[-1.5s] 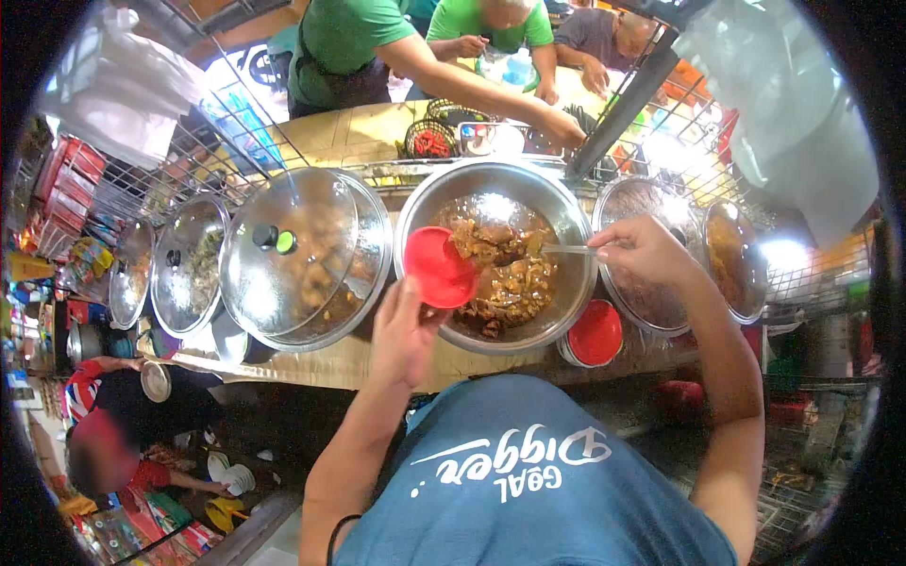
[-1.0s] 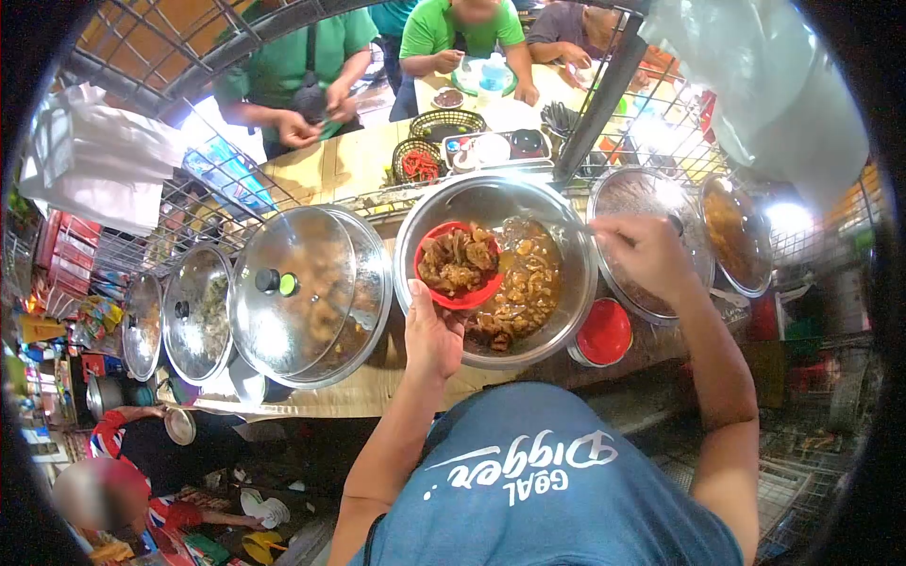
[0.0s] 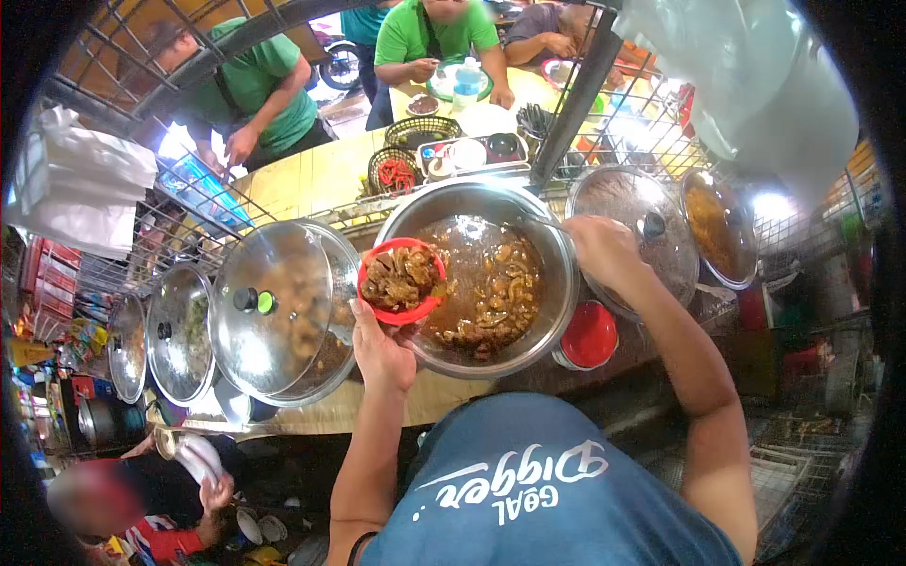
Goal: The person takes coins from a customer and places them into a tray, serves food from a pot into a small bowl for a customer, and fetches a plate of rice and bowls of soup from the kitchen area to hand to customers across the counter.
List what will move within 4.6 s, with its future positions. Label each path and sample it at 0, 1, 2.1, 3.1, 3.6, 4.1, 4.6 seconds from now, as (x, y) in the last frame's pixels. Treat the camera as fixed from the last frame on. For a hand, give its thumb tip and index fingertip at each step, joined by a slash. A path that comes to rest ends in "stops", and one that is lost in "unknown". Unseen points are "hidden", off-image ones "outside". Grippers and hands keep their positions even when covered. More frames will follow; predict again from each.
small red serving bowl: (402, 280) (387, 294) (422, 275) (391, 290) (385, 300) (403, 293) (409, 291)
metal serving ladle: (531, 219) (503, 270) (498, 237) (499, 253) (493, 252) (495, 237) (503, 243)
left hand: (352, 300)/(375, 281) (355, 325)/(368, 297) (386, 295)/(405, 271) (355, 315)/(366, 290) (350, 324)/(360, 301) (367, 314)/(380, 287) (372, 314)/(387, 286)
right hand: (579, 235)/(571, 231) (539, 265)/(536, 261) (574, 259)/(568, 246) (533, 253)/(532, 252) (546, 254)/(542, 248) (558, 240)/(553, 235) (567, 254)/(559, 249)

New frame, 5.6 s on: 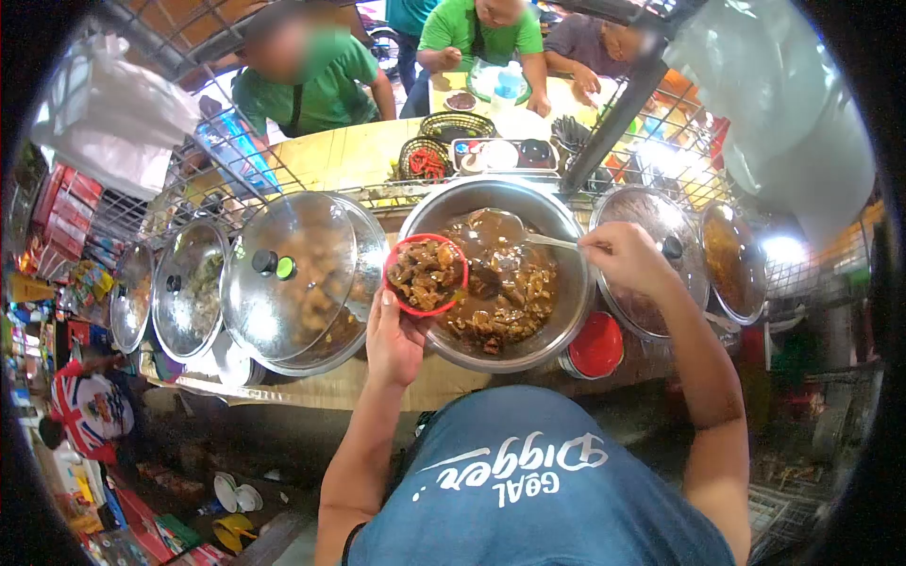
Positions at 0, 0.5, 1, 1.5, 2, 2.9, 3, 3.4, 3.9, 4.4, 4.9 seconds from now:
small red serving bowl: (426, 275) (454, 273) (453, 262) (370, 162) (336, 115) (333, 104) (329, 102) (327, 177) stops
metal serving ladle: (535, 238) (493, 249) (526, 228) (572, 269) (572, 256) (567, 236) (571, 252) (531, 282) (519, 278) (542, 279) (551, 276)
glass pot lid with black knob: (287, 276) (287, 276) (287, 276) (287, 276) (287, 276) (287, 276) (287, 276) (287, 276) (285, 269) (302, 268) (496, 272)
left hand: (388, 288)/(404, 265) (412, 281)/(429, 257) (411, 276)/(434, 258) (331, 185)/(356, 172) (301, 129)/(318, 118) (302, 114)/(322, 107) (302, 112)/(324, 104) (336, 136)/(347, 135) (285, 233)/(268, 225) (291, 229)/(296, 200) (506, 254)/(529, 231)
right hand: (590, 252)/(586, 245) (558, 261)/(555, 255) (591, 257)/(587, 249) (619, 292)/(616, 285) (623, 279)/(617, 268) (615, 258)/(612, 253) (614, 269)/(612, 264) (566, 293)/(571, 285) (550, 284)/(556, 280) (591, 276)/(595, 260) (676, 302)/(678, 292)

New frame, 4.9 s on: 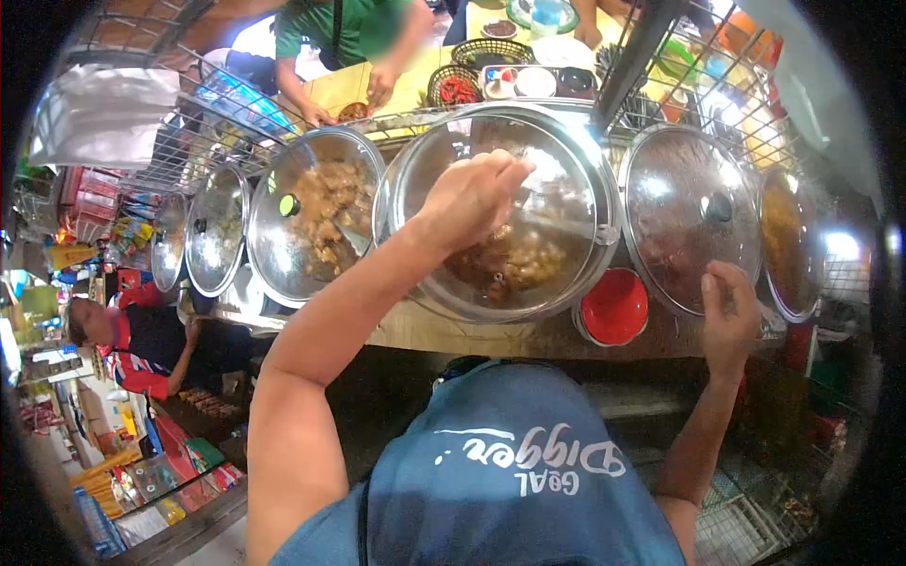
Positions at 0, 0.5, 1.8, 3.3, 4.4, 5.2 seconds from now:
glass pot lid with black knob: (495, 212) (513, 204) hidden hidden hidden hidden
left hand: (503, 193)/(528, 166) (534, 189)/(542, 164) (856, 333)/(856, 330) unknown
right hand: (710, 282)/(715, 270) (802, 390)/(807, 363) (771, 383)/(770, 385) (828, 238)/(824, 236) (856, 354)/(852, 357) (868, 356)/(864, 360)

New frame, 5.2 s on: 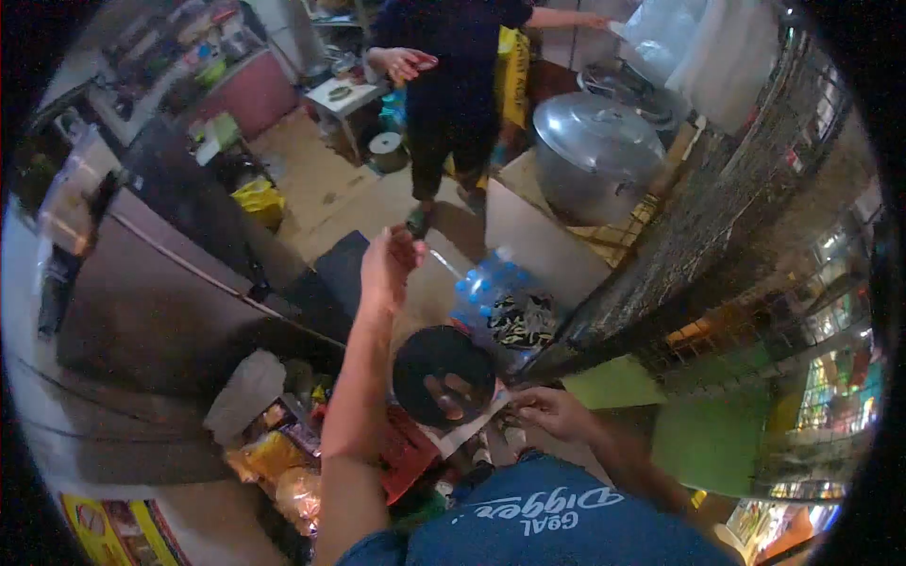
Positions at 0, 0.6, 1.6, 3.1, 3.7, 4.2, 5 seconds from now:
red plate of rice: hidden (563, 32) (432, 157) (445, 166) (479, 201) (612, 241) (682, 194)
small red bowl of soup: (419, 62) (419, 62) (419, 62) (306, 156) (326, 200) (417, 222) (558, 240)
left hand: (386, 230)/(405, 228) (366, 214)/(381, 211) (297, 204)/(309, 196) (318, 126)/(313, 118) (307, 164)/(322, 153) (409, 186)/(440, 177) (562, 174)/(587, 188)
right hand: (522, 412)/(514, 400) (501, 369)/(499, 353) (507, 165)/(489, 160) (531, 188)/(510, 194) (571, 207)/(552, 203) (685, 286)/(666, 271) (724, 225)/(714, 221)

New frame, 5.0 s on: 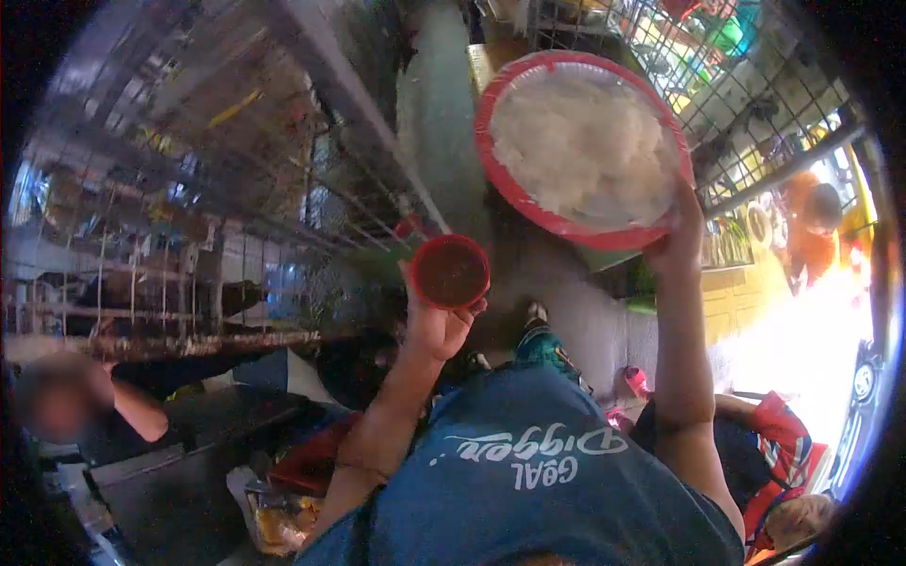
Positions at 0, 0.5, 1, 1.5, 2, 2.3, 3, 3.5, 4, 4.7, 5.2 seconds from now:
red plate of rice: (583, 149) (482, 68) (444, 12) outside outside outside outside outside stops
small red bowl of soup: (450, 272) (465, 130) (438, 40) (416, 5) outside outside outside outside outside outside outside
left hand: (408, 260)/(451, 243) (427, 117)/(457, 103) (416, 26)/(435, 21) outside outside outside outside outside outside outside outside
right hand: (675, 170)/(646, 154) (545, 4)/(526, 8) outside outside outside outside outside outside outside outside outside

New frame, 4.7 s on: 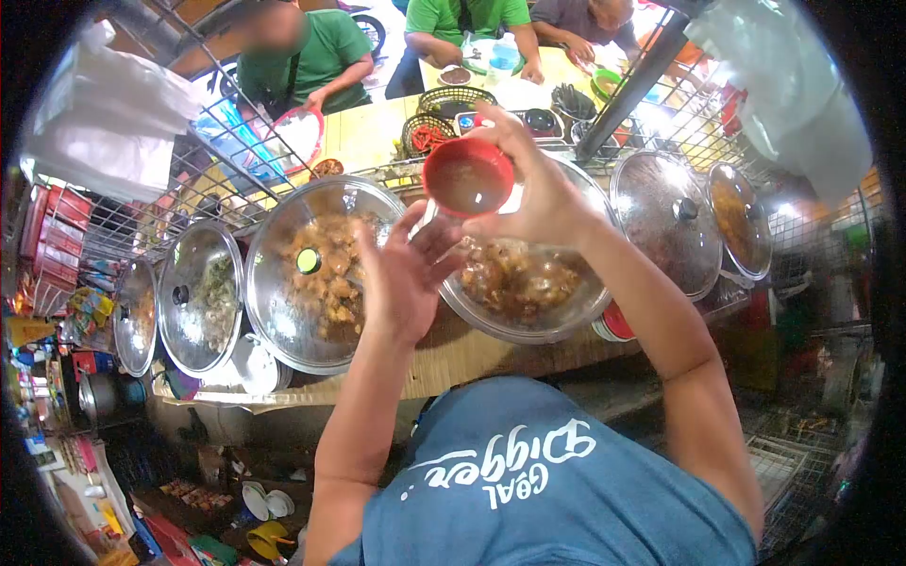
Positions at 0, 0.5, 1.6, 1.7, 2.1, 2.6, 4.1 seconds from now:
small red bowl of soup: (469, 178) (500, 62) (478, 27) (474, 27) (466, 25) (451, 35) (451, 35)
left hand: (352, 226)/(424, 209) (254, 433)/(241, 427) (275, 390)/(271, 394) (275, 390)/(271, 395) (276, 382)/(270, 390) (284, 388)/(273, 385) (293, 386)/(275, 390)
right hand: (473, 228)/(481, 105) (484, 84)/(520, 29) (463, 38)/(497, 7) (461, 38)/(496, 5) (457, 34)/(492, 3) (531, 21)/(536, 24) (603, 361)/(629, 299)

